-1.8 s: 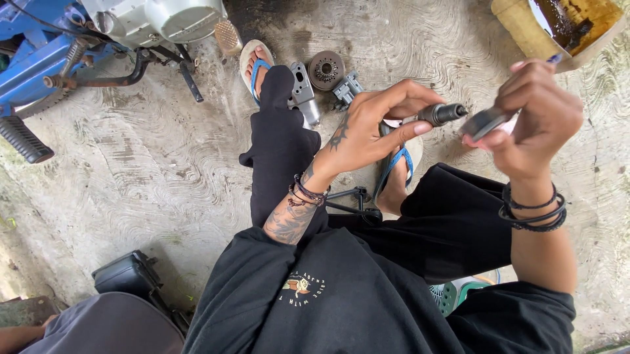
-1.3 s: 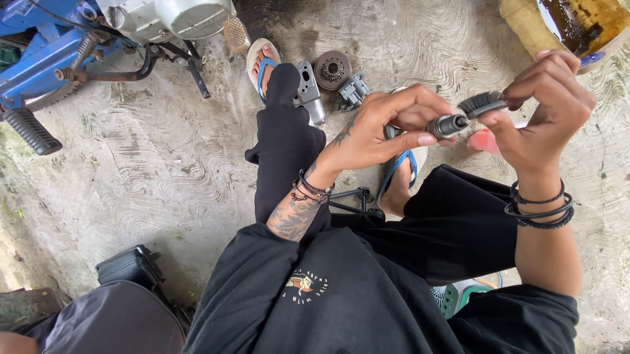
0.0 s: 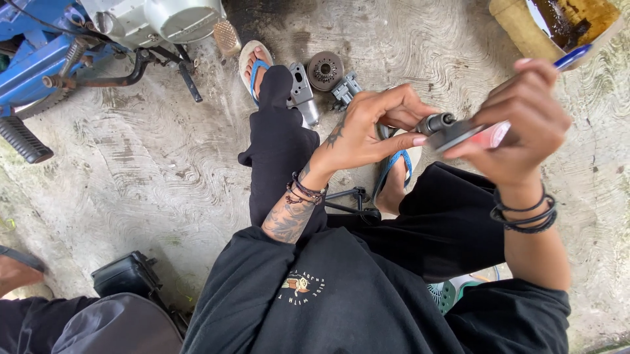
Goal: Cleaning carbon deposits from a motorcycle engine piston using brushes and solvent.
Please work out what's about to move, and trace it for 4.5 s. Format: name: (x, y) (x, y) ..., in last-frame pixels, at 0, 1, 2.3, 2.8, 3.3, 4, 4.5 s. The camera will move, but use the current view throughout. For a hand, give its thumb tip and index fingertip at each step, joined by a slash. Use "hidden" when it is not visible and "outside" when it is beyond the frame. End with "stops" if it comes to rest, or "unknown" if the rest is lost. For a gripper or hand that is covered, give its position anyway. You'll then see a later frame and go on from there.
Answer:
spark plug: (431, 124) (427, 131) (403, 131) (392, 139) (399, 133) (410, 116) (407, 95)
blue-handled toothbrush: (512, 103) (502, 113) (469, 119) (467, 124) (477, 115) (478, 110) (468, 100)
left hand: (423, 144)/(427, 118) (413, 152)/(418, 123) (405, 110)/(416, 105) (398, 115)/(409, 106) (401, 108)/(412, 101) (412, 90)/(422, 76) (407, 68)/(422, 57)
right hand: (436, 140)/(470, 122) (422, 153)/(461, 138) (441, 131)/(451, 112) (434, 138)/(462, 129) (446, 122)/(467, 116) (451, 117)/(476, 109) (434, 102)/(460, 97)

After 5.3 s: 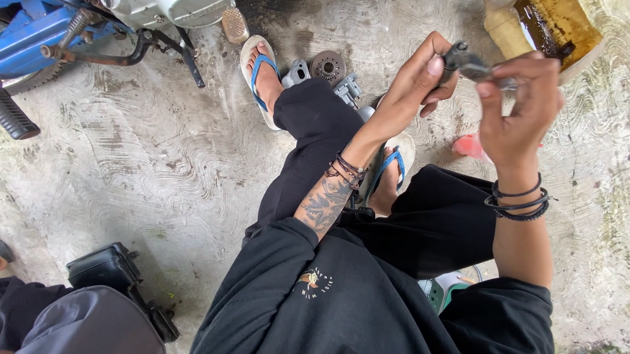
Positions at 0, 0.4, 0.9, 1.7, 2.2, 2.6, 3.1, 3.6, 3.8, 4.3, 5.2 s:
blue-handled toothbrush: (505, 83) (504, 87) (509, 92) (497, 96) (508, 95) (512, 93) (507, 93) (505, 96) (514, 96) (530, 80) (514, 76)
left hand: (438, 62)/(458, 68) (446, 72)/(457, 70) (449, 71)/(456, 73) (442, 61)/(451, 64) (447, 68)/(455, 69) (449, 72)/(457, 75) (448, 70)/(458, 70) (444, 68)/(453, 71) (451, 72)/(464, 72) stops
right hand: (482, 75)/(499, 67) (481, 85)/(494, 77) (483, 83)/(504, 80) (474, 85)/(490, 82) (487, 79)/(505, 80) (490, 76)/(510, 80) (484, 81)/(503, 81) (484, 82)/(497, 83) (490, 85)/(508, 86) (501, 74)/(519, 71) (468, 90)/(487, 76)

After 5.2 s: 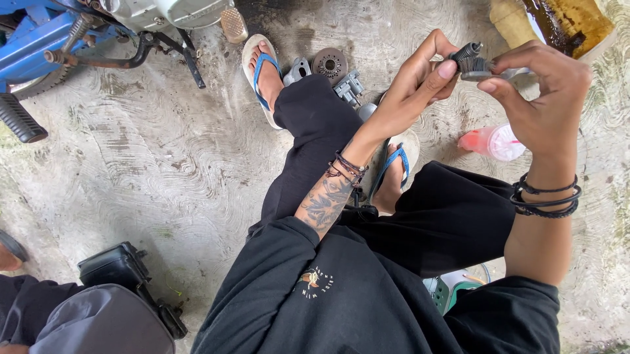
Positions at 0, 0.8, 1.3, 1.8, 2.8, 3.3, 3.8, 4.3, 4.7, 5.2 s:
spark plug: (461, 57) (441, 55) (422, 100) (343, 120) (341, 115) (337, 117) (340, 112) (340, 113) (347, 111) (347, 112)
blue-handled toothbrush: (519, 71) (526, 69) (541, 77) (433, 95) (399, 105) (413, 88) (412, 90) (409, 96) (412, 97) (422, 88)
left hand: (451, 67)/(459, 66) (426, 55)/(440, 53) (435, 79)/(416, 97) (354, 98)/(343, 73) (350, 95)/(328, 88) (344, 94)/(322, 86) (346, 89)/(324, 84) (348, 93)/(325, 87) (358, 92)/(331, 87) (359, 95)/(335, 91)
right hand: (471, 86)/(491, 72) (482, 66)/(499, 61) (529, 88)/(520, 82) (378, 135)/(407, 120) (345, 161)/(380, 138) (353, 132)/(389, 113) (351, 145)/(386, 123) (349, 157)/(386, 135) (350, 157)/(387, 135) (357, 146)/(394, 123)

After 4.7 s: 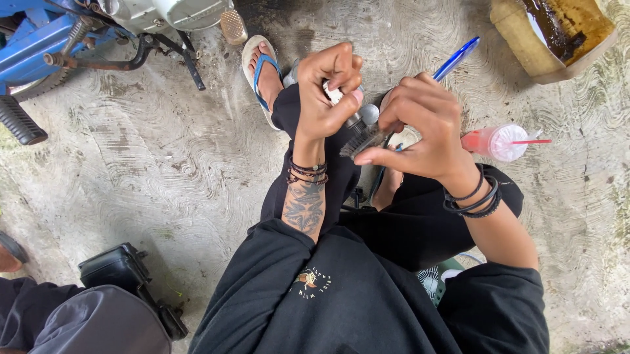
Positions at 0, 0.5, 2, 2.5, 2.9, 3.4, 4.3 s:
spark plug: (346, 112) (346, 113) (348, 118) (367, 93) (387, 77) hidden hidden
blue-handled toothbrush: (411, 98) (421, 89) (422, 93) (426, 88) (467, 92) (426, 76) hidden
left hand: (357, 93)/(330, 89) (358, 97)/(334, 93) (359, 99)/(332, 98) (374, 70)/(352, 75) (369, 47)/(372, 21) (374, 39)/(362, 4) (395, 50)/(394, 32)
right hand: (349, 158)/(386, 136) (356, 148)/(393, 124) (351, 157)/(387, 129) (382, 111)/(396, 94) (405, 86)/(414, 72) (394, 57)/(400, 63) (362, 104)/(375, 98)

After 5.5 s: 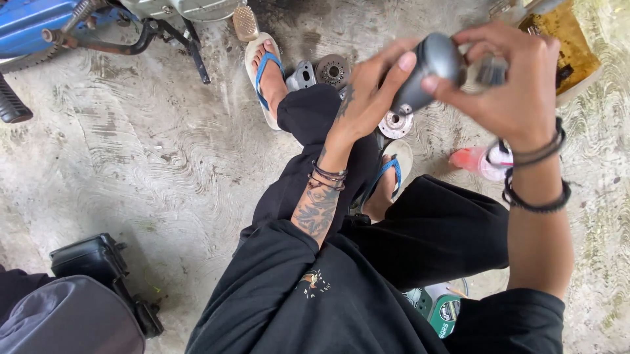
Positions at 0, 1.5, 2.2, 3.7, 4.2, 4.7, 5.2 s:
blue-handled toothbrush: (495, 88) (445, 88) (424, 90) (432, 112) (448, 106) (482, 88) (471, 104)
gray metal piston: (427, 73) (378, 77) (372, 79) (381, 87) (402, 91) (418, 91) (417, 92)
left hand: (408, 58)/(427, 45) (360, 58)/(390, 46) (339, 50)/(388, 44) (361, 68)/(395, 46) (400, 98)/(414, 60) (437, 111)/(434, 57) (449, 108)/(427, 54)
right hand: (426, 80)/(457, 43) (443, 93)/(439, 96) (424, 90)/(425, 117) (393, 135)/(418, 122) (414, 125)/(429, 111) (467, 97)/(472, 90) (439, 124)/(453, 107)

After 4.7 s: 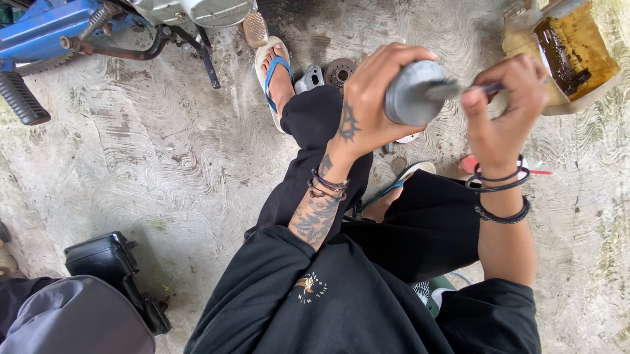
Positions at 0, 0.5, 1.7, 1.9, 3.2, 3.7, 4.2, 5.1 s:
blue-handled toothbrush: (482, 89) (471, 106) (471, 112) (488, 95) (477, 109) (482, 105) (482, 107) (476, 112)
right hand: (467, 99)/(473, 92) (438, 126)/(454, 109) (438, 133)/(454, 114) (462, 110)/(479, 95) (431, 134)/(459, 109) (442, 124)/(467, 101) (440, 126)/(465, 104) (419, 132)/(453, 117)

